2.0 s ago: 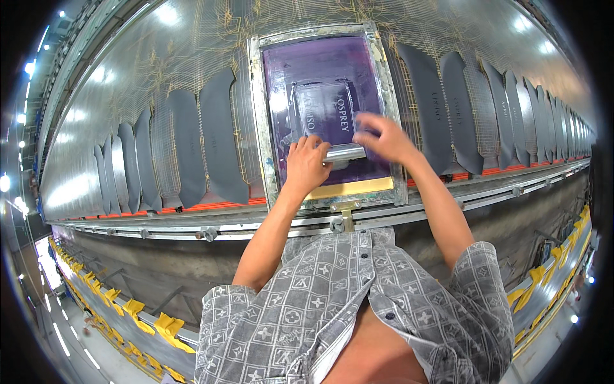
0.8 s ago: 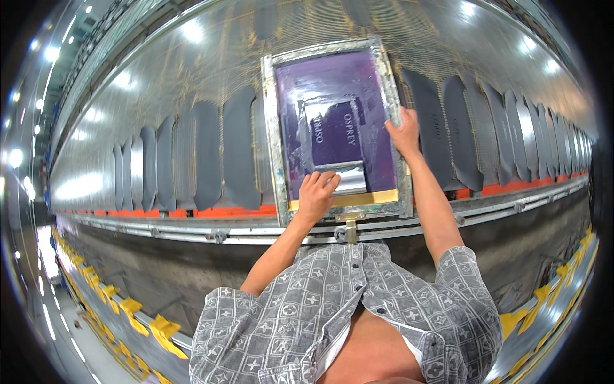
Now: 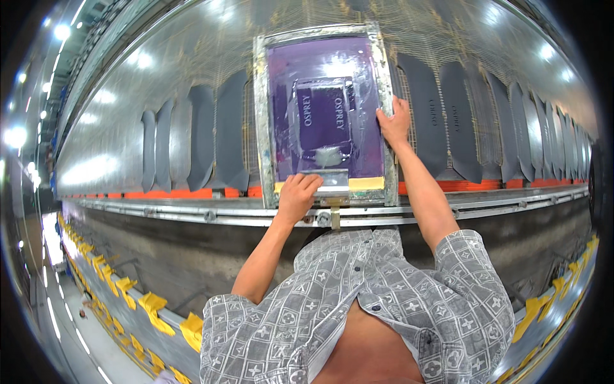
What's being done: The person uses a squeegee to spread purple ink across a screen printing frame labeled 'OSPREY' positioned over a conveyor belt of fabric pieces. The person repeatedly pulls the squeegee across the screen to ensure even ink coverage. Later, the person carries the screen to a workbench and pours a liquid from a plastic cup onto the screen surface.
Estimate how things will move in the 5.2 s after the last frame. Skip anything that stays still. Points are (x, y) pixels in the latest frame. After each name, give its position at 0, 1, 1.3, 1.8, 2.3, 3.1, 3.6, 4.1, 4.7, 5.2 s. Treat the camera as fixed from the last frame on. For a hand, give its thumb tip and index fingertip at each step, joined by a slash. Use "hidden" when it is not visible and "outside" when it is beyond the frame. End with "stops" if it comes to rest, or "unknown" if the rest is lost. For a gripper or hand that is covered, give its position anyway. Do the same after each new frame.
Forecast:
purple screen printing frame: (324, 113) (325, 113) (325, 113) (325, 113) (325, 113) (325, 113) (325, 113) (325, 115) (336, 101) (337, 104)
metal squeegee: (324, 182) (323, 90) (331, 152) (314, 85) (325, 119) (323, 82) (338, 154) (318, 150) (303, 168) (303, 167)
left hand: (311, 193)/(320, 180) (315, 97)/(316, 89) (319, 154)/(323, 147) (308, 92)/(306, 85) (316, 124)/(319, 116) (315, 89)/(314, 82) (322, 153)/(326, 146) (303, 154)/(308, 146) (289, 175)/(299, 158) (288, 173)/(299, 155)
right hand: (378, 110)/(390, 97) (336, 99)/(339, 93) (345, 156)/(343, 149) (332, 92)/(331, 88) (339, 124)/(338, 120) (337, 88)/(336, 83) (347, 154)/(345, 145) (376, 118)/(388, 101) (365, 125)/(384, 101) (366, 126)/(384, 102)

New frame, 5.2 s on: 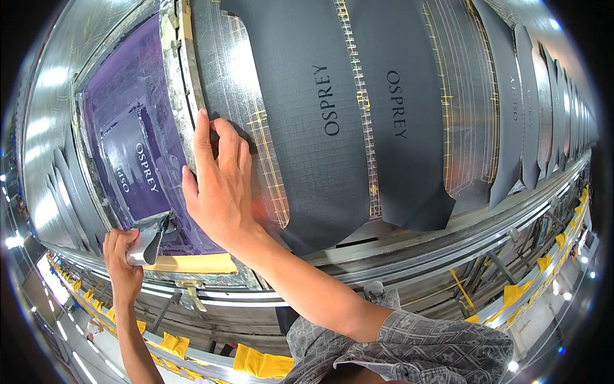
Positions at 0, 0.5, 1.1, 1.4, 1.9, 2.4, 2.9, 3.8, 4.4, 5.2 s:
purple screen printing frame: (140, 149) (144, 154) (146, 156) (140, 153) (124, 167) (122, 161) (125, 162) (91, 188) stops
metal squeegee: (147, 243) (150, 230) (176, 261) (135, 175) (174, 257) (155, 241) (112, 167) (150, 217) (112, 120) (112, 123)
left hand: (134, 259)/(133, 237) (138, 242)/(135, 228) (172, 268)/(169, 262) (127, 186)/(126, 176) (173, 266)/(165, 262) (150, 247)/(146, 241) (111, 180)/(107, 176) (141, 220)/(139, 218) (108, 134)/(105, 131) (107, 138)/(103, 135)
right hand: (190, 172)/(205, 115) (191, 154)/(220, 106) (210, 126)/(228, 93) (207, 126)/(220, 94) (176, 115)/(180, 72) (180, 119)/(195, 79) (186, 132)/(207, 93) (166, 218)/(159, 213) (126, 124)/(124, 115) (128, 127)/(126, 115)

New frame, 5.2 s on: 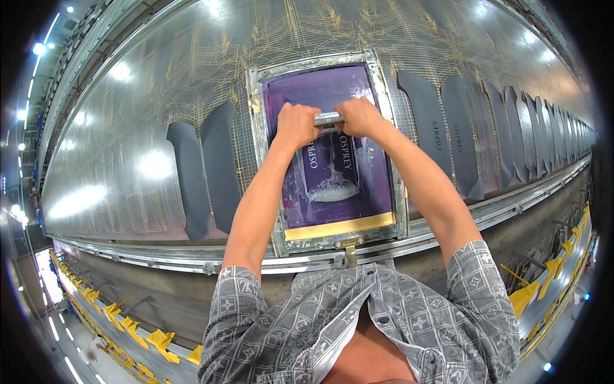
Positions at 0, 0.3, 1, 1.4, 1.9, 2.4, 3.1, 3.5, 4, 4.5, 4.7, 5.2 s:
purple screen printing frame: (326, 149) (326, 149) (331, 148) (326, 150) (295, 149) (227, 161) (217, 170) stops
metal squeegee: (327, 119) (327, 113) (344, 190) (325, 120) (311, 209) (233, 206) (221, 137) (237, 198) (226, 136) (238, 196) (238, 203) (226, 134)
left hand: (318, 127)/(314, 124) (318, 123)/(314, 118) (329, 194)/(330, 190) (313, 126)/(315, 123) (302, 216)/(307, 209) (225, 209)/(225, 204) (216, 146)/(214, 142) (227, 201)/(225, 198) (218, 146)/(216, 143) (229, 199)/(227, 197) (228, 208)/(226, 206) (219, 143)/(218, 140)
right hand: (342, 126)/(343, 119) (342, 120)/(341, 114) (383, 139)/(400, 124) (380, 144)/(394, 126) (360, 139)/(372, 118) (275, 154)/(290, 134) (229, 143)/(235, 135) (253, 198)/(251, 194) (241, 142)/(241, 136) (251, 198)/(251, 193) (251, 206)/(251, 202) (242, 139)/(240, 133)

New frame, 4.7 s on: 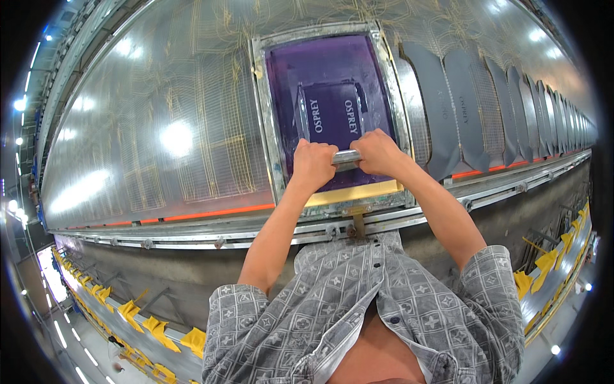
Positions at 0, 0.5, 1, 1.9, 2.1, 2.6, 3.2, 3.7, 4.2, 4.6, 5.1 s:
purple screen printing frame: (332, 115) (332, 115) (332, 115) (336, 113) (336, 107) (428, 107) (542, 247) (565, 241) (581, 212) (590, 198) hidden
metal squeegee: (345, 157) (329, 80) (350, 159) (333, 111) (342, 161) (425, 162) (540, 214) (564, 211) (578, 194) (586, 182) hidden
left hand: (332, 164)/(330, 161) (320, 88)/(318, 85) (333, 161)/(336, 156) (320, 117)/(324, 109) (324, 170)/(336, 159) (413, 173)/(414, 161) (544, 212)/(535, 206) (567, 209)/(563, 207) (580, 193)/(577, 192) (588, 181)/(585, 180) unknown
right hand: (361, 161)/(361, 156) (349, 87)/(343, 81) (358, 169)/(356, 151) (400, 143)/(417, 121) (402, 140)/(416, 116) (467, 187)/(477, 164) (510, 279)/(513, 277) (545, 268)/(540, 269) (568, 237)/(566, 239) (580, 220)/(579, 221) (588, 205)/(587, 207)

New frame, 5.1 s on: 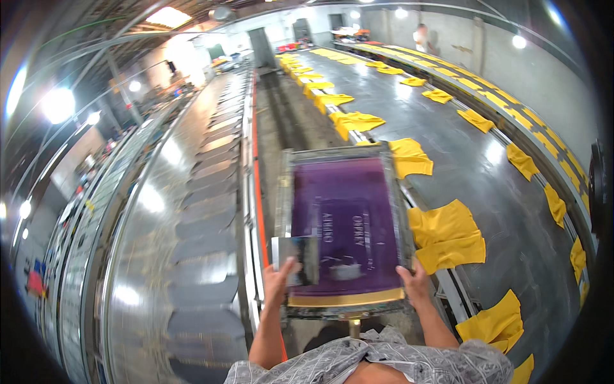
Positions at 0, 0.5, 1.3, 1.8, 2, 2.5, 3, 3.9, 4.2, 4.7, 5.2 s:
purple screen printing frame: (342, 228) (285, 133) (269, 111) (268, 95) (266, 90) (265, 78) (264, 69) (269, 60) (267, 59) stops
metal squeegee: (296, 260) (262, 160) (253, 120) (252, 101) (250, 95) (254, 82) (255, 74) (264, 63) stops
left hand: (290, 260)/(291, 264) (257, 159)/(257, 163) (251, 117)/(249, 124) (250, 100)/(248, 103) (249, 93)/(248, 95) (253, 81)/(251, 84) (254, 73)/(253, 76) (263, 63)/(263, 65) stops
right hand: (399, 268)/(402, 261) (326, 142)/(331, 141) (282, 78)/(282, 74) unknown

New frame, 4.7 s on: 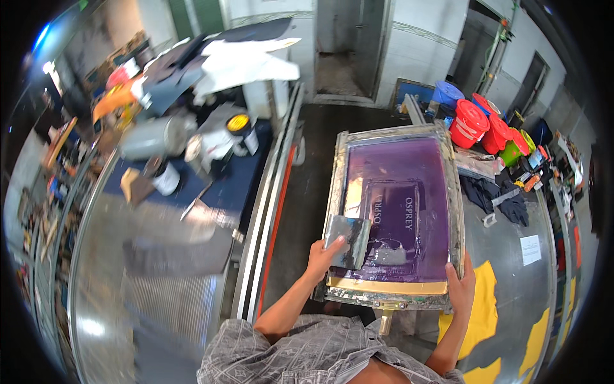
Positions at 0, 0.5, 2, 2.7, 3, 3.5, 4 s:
purple screen printing frame: (394, 216) (374, 98) (233, 61) (183, 73) (165, 76) (150, 77) (141, 77)
metal squeegee: (347, 242) (342, 126) (232, 74) (184, 82) (161, 84) (145, 85) (136, 84)
left hand: (342, 238)/(345, 242) (338, 121)/(340, 129) (231, 72)/(232, 76) (181, 81)/(183, 84) (159, 83)/(160, 86) (143, 84)/(145, 86) (135, 84)/(137, 85)
right hand: (450, 264)/(460, 247) (412, 110)/(420, 106) (252, 51)/(250, 52) (197, 62)/(196, 63) (179, 67)/(180, 68) (162, 68)/(163, 69) (153, 69)/(154, 69)

